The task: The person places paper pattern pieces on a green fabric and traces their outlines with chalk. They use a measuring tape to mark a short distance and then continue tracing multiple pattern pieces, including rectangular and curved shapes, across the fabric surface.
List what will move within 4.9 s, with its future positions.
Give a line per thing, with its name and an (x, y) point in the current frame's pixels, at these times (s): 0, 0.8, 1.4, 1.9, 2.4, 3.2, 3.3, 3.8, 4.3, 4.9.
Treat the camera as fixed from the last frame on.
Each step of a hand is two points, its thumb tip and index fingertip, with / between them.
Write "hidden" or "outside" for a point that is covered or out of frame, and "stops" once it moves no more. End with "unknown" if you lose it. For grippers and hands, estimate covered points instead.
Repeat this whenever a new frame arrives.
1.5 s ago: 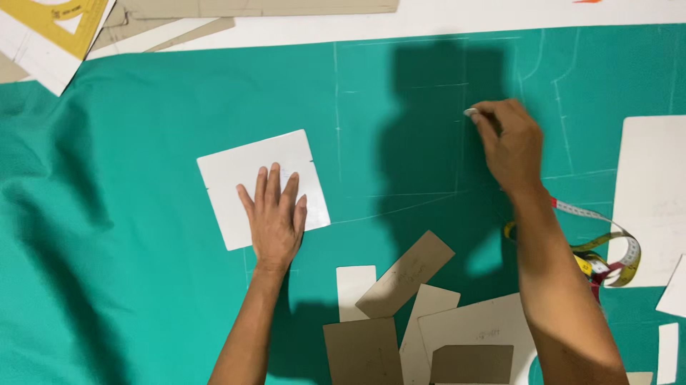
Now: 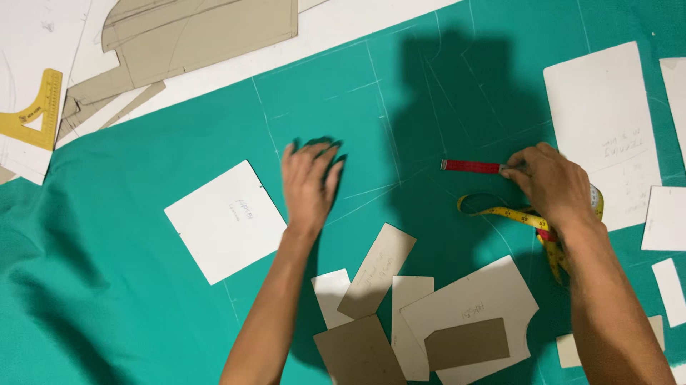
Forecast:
white tailor's chalk: hidden (491, 183) hidden hidden hidden (404, 176) stops
multicolored measuring tape: (531, 219) (519, 241) (529, 244) (530, 249) (531, 252) (524, 250) stops
left hand: (340, 166)/(335, 150) (378, 138)/(378, 121) (377, 139)/(374, 124) (377, 138)/(375, 126) (373, 135)/(373, 124) (381, 144)/(369, 113) stops
right hand: (504, 174)/(514, 173) (464, 184)/(470, 179) (426, 181)/(429, 182) (420, 180)/(424, 181) (393, 169)/(397, 172) (381, 165)/(390, 167) stops

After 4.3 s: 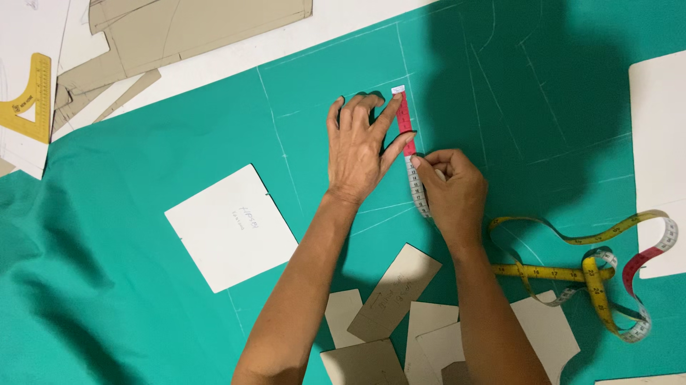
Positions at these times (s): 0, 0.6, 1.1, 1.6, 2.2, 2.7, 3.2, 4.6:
white square pattern piece: (232, 228) (232, 228) (232, 228) (221, 244) (248, 313) (296, 355) (323, 357) (346, 364)
white tailor's chalk: (439, 174) (440, 177) (439, 178) hidden hidden hidden hidden outside
multicolored measuring tape: (579, 268) (578, 271) (580, 275) (523, 254) (576, 317) stops
large tan rectangular pattern piece: (363, 366) (363, 366) (363, 366) (363, 366) (363, 366) (363, 366) (363, 366) (263, 284)
left hand: (414, 137)/(398, 98) (412, 139)/(397, 102) (413, 140)/(398, 101) (259, 255)/(221, 233) (284, 353)/(259, 334) outside/(311, 376) outside/(340, 380) (256, 286)/(245, 262)
right hand: (415, 161)/(425, 164) (416, 162)/(425, 164) (412, 165)/(425, 166) (581, 182)/(587, 185) (518, 369)/(530, 361) outside outside outside/(435, 376)

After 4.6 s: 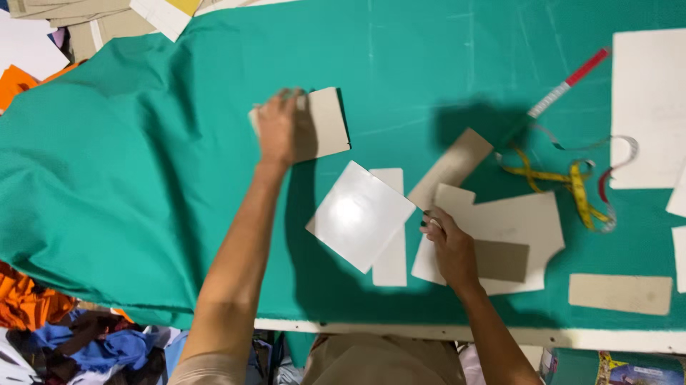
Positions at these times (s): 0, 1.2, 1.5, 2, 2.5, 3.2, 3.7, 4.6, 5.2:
white tailor's chalk: (433, 222) (347, 134) (357, 124) (363, 95) (359, 114) (340, 129) (273, 132) (338, 134) (276, 91)
large tan rectangular pattern piece: (303, 127) (315, 97) (317, 100) (317, 99) (316, 99) (315, 101) (323, 111) (323, 112) (320, 106)
left hand: (299, 124)/(301, 93) (342, 123)/(344, 95) (343, 123)/(345, 96) (343, 124)/(345, 96) (343, 123)/(344, 95) (326, 115)/(335, 92) (311, 129)/(333, 120) (309, 133)/(336, 114) (319, 135)/(330, 108)
right hand: (433, 224)/(432, 210) (347, 136)/(347, 131) (357, 127)/(358, 122) (363, 94)/(369, 96) (357, 115)/(362, 119) (343, 131)/(343, 125) (277, 134)/(277, 129) (344, 136)/(341, 130) (287, 82)/(280, 82)

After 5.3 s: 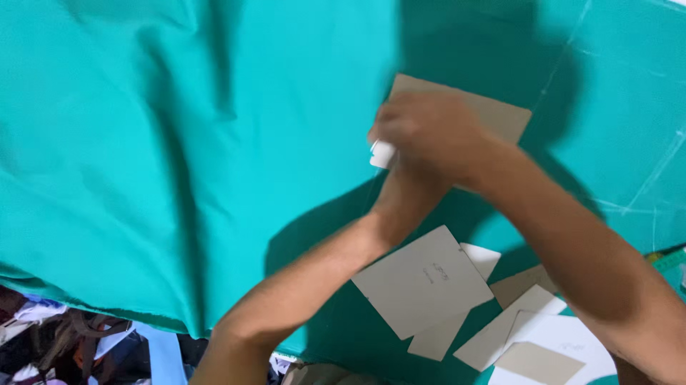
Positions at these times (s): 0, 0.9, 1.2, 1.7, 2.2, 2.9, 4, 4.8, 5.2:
white tailor's chalk: (374, 145) (385, 68) (389, 41) (379, 72) (574, 137) hidden hidden outside outside
large tan rectangular pattern piece: (450, 134) (435, 132) (435, 133) (430, 132) (437, 149) (393, 230) (414, 243) stops
small tan pattern piece with cut corner: (539, 365) (539, 365) (539, 365) (539, 365) (539, 365) (583, 364) outside outside outside
left hand: (430, 168)/(449, 145) (427, 196)/(454, 150) (430, 192)/(453, 149) (417, 191)/(451, 153) (423, 186)/(462, 163) (406, 277)/(422, 255) (549, 34)/(513, 5) outside (604, 8)/outside
right hand: (389, 138)/(377, 136) (393, 98)/(384, 96) (396, 35)/(399, 31) (385, 72)/(391, 70) (582, 142)/(588, 140) (570, 374)/(607, 350) outside outside outside

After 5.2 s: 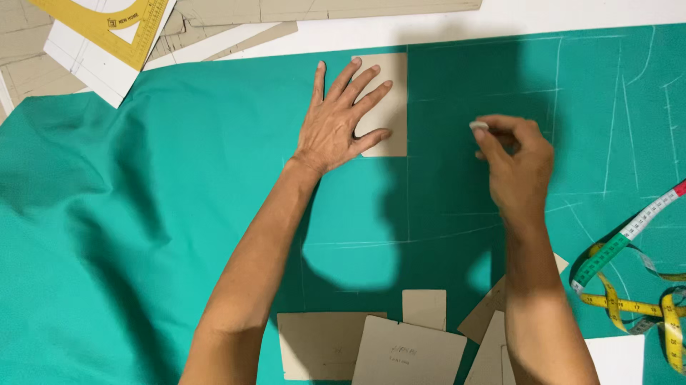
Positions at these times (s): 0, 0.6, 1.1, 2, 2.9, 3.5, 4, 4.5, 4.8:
white tailor's chalk: (478, 126) (378, 49) (357, 53) (354, 125) (385, 117) (410, 110) (363, 145) (402, 176) (433, 183)
small tan pattern piece with cut corner: (381, 105) (379, 105) (383, 106) (389, 111) (386, 114) (397, 108) (392, 107) (393, 109) (331, 116)
left hand: (391, 137)/(390, 87) (392, 137)/(391, 84) (392, 135)/(387, 91) (418, 148)/(414, 132) (416, 146)/(407, 116) (390, 116)/(404, 102) (382, 123)/(400, 95) (389, 130)/(398, 101) (350, 150)/(345, 105)
right hand: (476, 125)/(480, 120) (383, 48)/(385, 45) (365, 55)/(363, 49) (372, 116)/(366, 123) (375, 81)/(369, 81) (414, 113)/(417, 103) (362, 150)/(372, 156) (399, 182)/(408, 182) (430, 187)/(438, 191)

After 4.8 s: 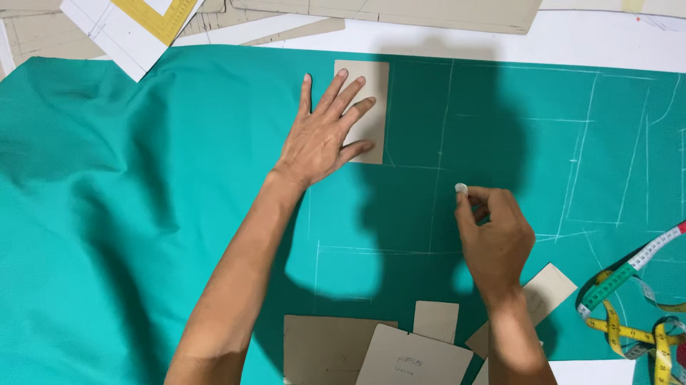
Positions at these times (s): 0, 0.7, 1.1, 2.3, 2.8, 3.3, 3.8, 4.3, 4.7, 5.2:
white tailor's chalk: (461, 189) (452, 144) (391, 57) (410, 114) (394, 159) (385, 155) (402, 80) (349, 174) (345, 162) (340, 149)
small tan pattern piece with cut corner: (360, 111) (363, 113) (365, 113) (369, 114) (370, 115) (374, 119) (376, 116) (387, 114) (395, 114) (390, 118)
left hand: (373, 148)/(374, 102) (377, 148)/(376, 96) (378, 149)/(379, 98) (380, 151)/(381, 99) (378, 154)/(380, 100) (367, 140)/(382, 106) (389, 125)/(387, 117) (437, 161)/(421, 133) (454, 171)/(434, 147) (432, 155)/(418, 132)
right hand: (457, 192)/(465, 198) (452, 148)/(460, 148) (394, 57)/(397, 56) (414, 112)/(422, 113) (393, 158)/(402, 160) (386, 158)/(390, 153) (403, 88)/(409, 87) (357, 163)/(353, 166) (373, 164)/(362, 171) (354, 139)/(342, 136)

